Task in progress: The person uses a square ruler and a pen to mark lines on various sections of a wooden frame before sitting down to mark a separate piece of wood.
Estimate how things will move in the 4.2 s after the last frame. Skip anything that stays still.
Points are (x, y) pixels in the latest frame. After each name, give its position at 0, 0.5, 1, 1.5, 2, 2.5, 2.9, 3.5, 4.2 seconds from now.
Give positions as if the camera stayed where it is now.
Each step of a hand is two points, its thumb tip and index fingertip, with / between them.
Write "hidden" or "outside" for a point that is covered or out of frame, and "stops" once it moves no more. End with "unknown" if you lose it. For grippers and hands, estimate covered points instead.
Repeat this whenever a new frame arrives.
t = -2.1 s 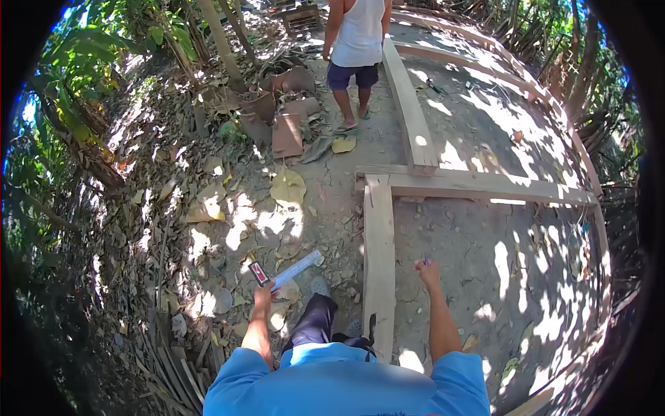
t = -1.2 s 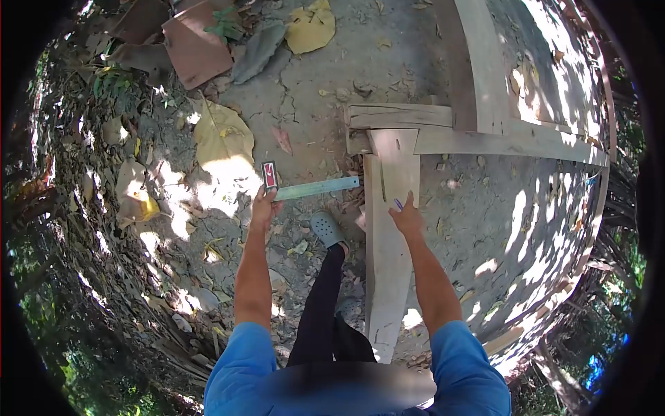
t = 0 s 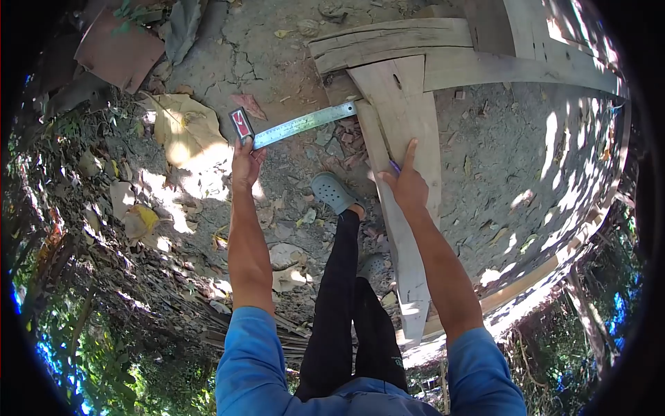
metal try square with red and black handle: (294, 126) (286, 160) (400, 336) (386, 401) (370, 396) (378, 398) (384, 380) (390, 350) (390, 347)
purple pen: (395, 166) (388, 186) (389, 368) (379, 404) (366, 395) (367, 400) (376, 384) (394, 350) (394, 349)
left hand: (249, 139)/(249, 136) (256, 175)/(256, 172) (365, 347)/(364, 346) (378, 405)/(376, 401) (366, 401)/(373, 398) (368, 405)/(374, 401) (371, 388)/(375, 383) (376, 354)/(380, 351) (376, 352)/(379, 349)
right hand: (383, 177)/(419, 141) (381, 200)/(401, 163) (381, 376)/(380, 367) (382, 407)/(379, 402) (370, 396)/(368, 393) (370, 399)/(370, 397) (377, 384)/(375, 383) (394, 350)/(394, 348) (395, 348)/(393, 347)

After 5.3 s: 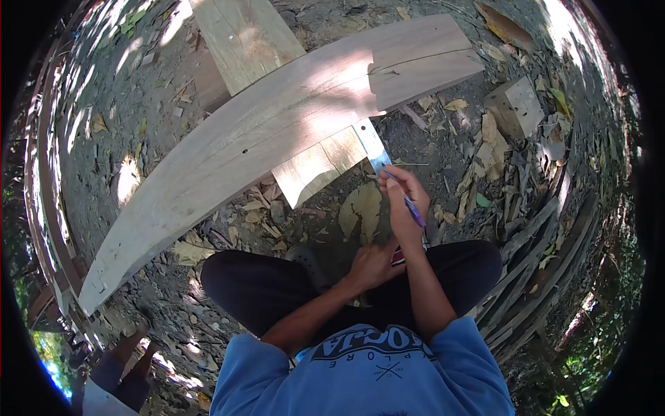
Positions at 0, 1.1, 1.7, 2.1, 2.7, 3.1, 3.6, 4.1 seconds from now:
metal try square with red and black handle: (382, 170) (392, 191) (352, 194) (310, 182) (323, 162) (328, 167) (325, 168) (322, 172)
purple pen: (412, 208) (418, 199) (389, 190) (360, 171) (443, 182) (455, 185) (446, 189) (404, 208)
left hand: (403, 266)/(393, 248) (397, 270)/(392, 250) (268, 207)/(255, 185) (255, 185)/(260, 191) (263, 173)/(269, 177) stops
right hand: (394, 179)/(390, 170) (393, 171)/(392, 164) (358, 166)/(383, 169) (336, 149)/(348, 149) (416, 147)/(420, 141) (429, 151)/(429, 147) (415, 155)/(417, 149) (368, 186)/(368, 177)

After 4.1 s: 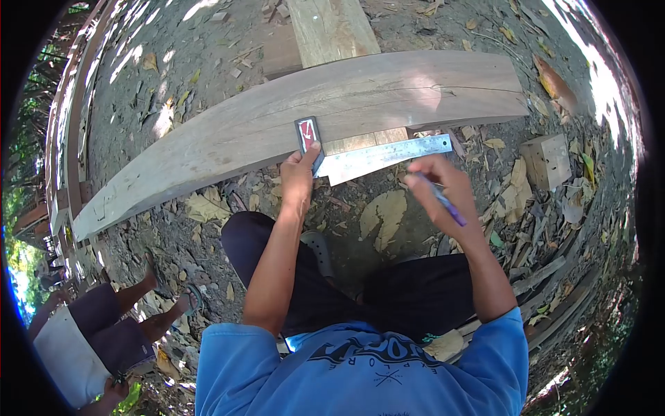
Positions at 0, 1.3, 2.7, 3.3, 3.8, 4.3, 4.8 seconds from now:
metal try square with red and black handle: (369, 159) (369, 157) (394, 146) (391, 149) (377, 142) stops
purple pen: (444, 202) (414, 172) (482, 151) (479, 145) (458, 135) (511, 145) (493, 141)
left hand: (315, 144)/(320, 151) (317, 144)/(321, 150) (317, 128)/(319, 134) (326, 134)/(325, 135) (326, 134)/(315, 138) stops
right hand: (419, 172)/(418, 167) (399, 172)/(394, 165) (469, 142)/(457, 152) (464, 140)/(455, 147) (443, 132)/(439, 142) (505, 128)/(489, 136) (483, 131)/(477, 128)

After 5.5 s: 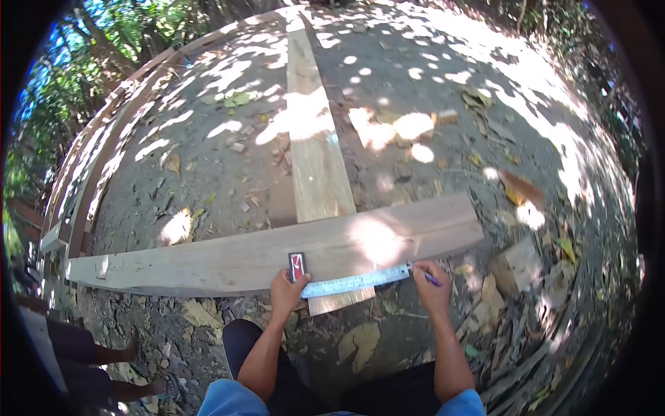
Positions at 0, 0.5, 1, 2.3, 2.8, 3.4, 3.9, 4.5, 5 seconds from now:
metal try square with red and black handle: (345, 284) (344, 284) (379, 319) (468, 4) outside outside outside outside (308, 6)
purple pen: (429, 278) (440, 278) hidden hidden outside hidden hidden outside (313, 4)
left hand: (307, 276)/(297, 279) (306, 274)/(295, 279) (294, 301)/(282, 314) outside (313, 9)/(314, 14) (294, 2)/(293, 5) (308, 0)/(308, 3) outside (296, 10)/(294, 14)
right hand: (417, 271)/(418, 267) (423, 265)/(417, 265) (487, 294)/(469, 325) (465, 6)/(466, 13) outside outside/(364, 1) outside outside (312, 4)/(314, 4)

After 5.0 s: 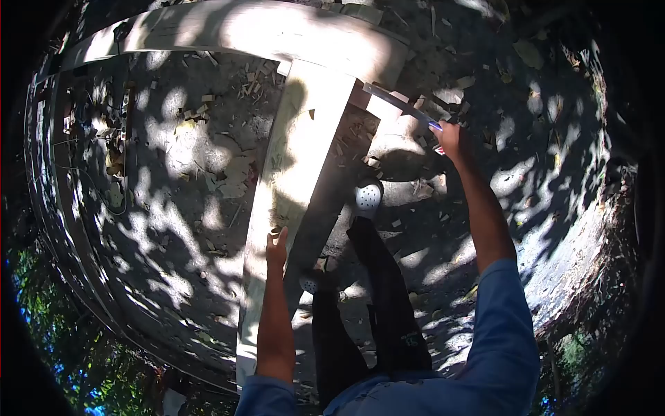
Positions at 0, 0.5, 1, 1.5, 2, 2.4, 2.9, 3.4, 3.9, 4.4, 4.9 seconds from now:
metal try square with red and black handle: (407, 108) (412, 95) (400, 129) (388, 162) (306, 334) (291, 406) (322, 411) (333, 414) outside outside outside
purple pen: (435, 127) (433, 104) (413, 149) (391, 193) (348, 326) (324, 380) (308, 413) outside outside outside (255, 415)
right hand: (432, 127)/(441, 129) (429, 106)/(437, 104) (431, 106)/(439, 107) (388, 190)/(388, 193) (328, 357)/(338, 347) (311, 408)/(314, 408) (313, 414)/(315, 413) outside outside outside (257, 415)/outside

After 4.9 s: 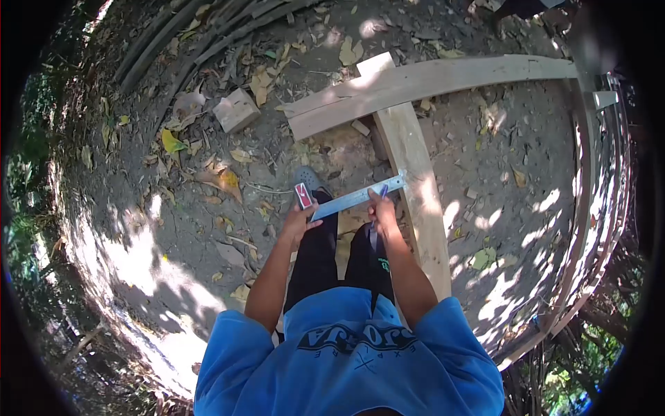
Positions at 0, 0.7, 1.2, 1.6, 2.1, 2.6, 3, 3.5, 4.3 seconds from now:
metal try square with red and black handle: (348, 201) (333, 132) (326, 134) (326, 134) (327, 127) (350, 120) (352, 121) (351, 122) (345, 102)
purple pen: (382, 193) (368, 143) (369, 142) (366, 142) (353, 144) (367, 125) (366, 122) (365, 122) (363, 97)
left hand: (315, 204)/(313, 200) (323, 132)/(318, 133) (322, 129)/(318, 130) (321, 130)/(318, 131) (328, 153)/(331, 153) (353, 141)/(346, 130) (346, 131)/(352, 115) stops
right hand: (372, 190)/(372, 199) (369, 121)/(364, 126) (368, 122)/(365, 127) (366, 123)/(364, 127) (344, 144)/(342, 143) (359, 127)/(358, 127) (358, 121)/(357, 122) (358, 120)/(355, 121) (360, 92)/(357, 90)

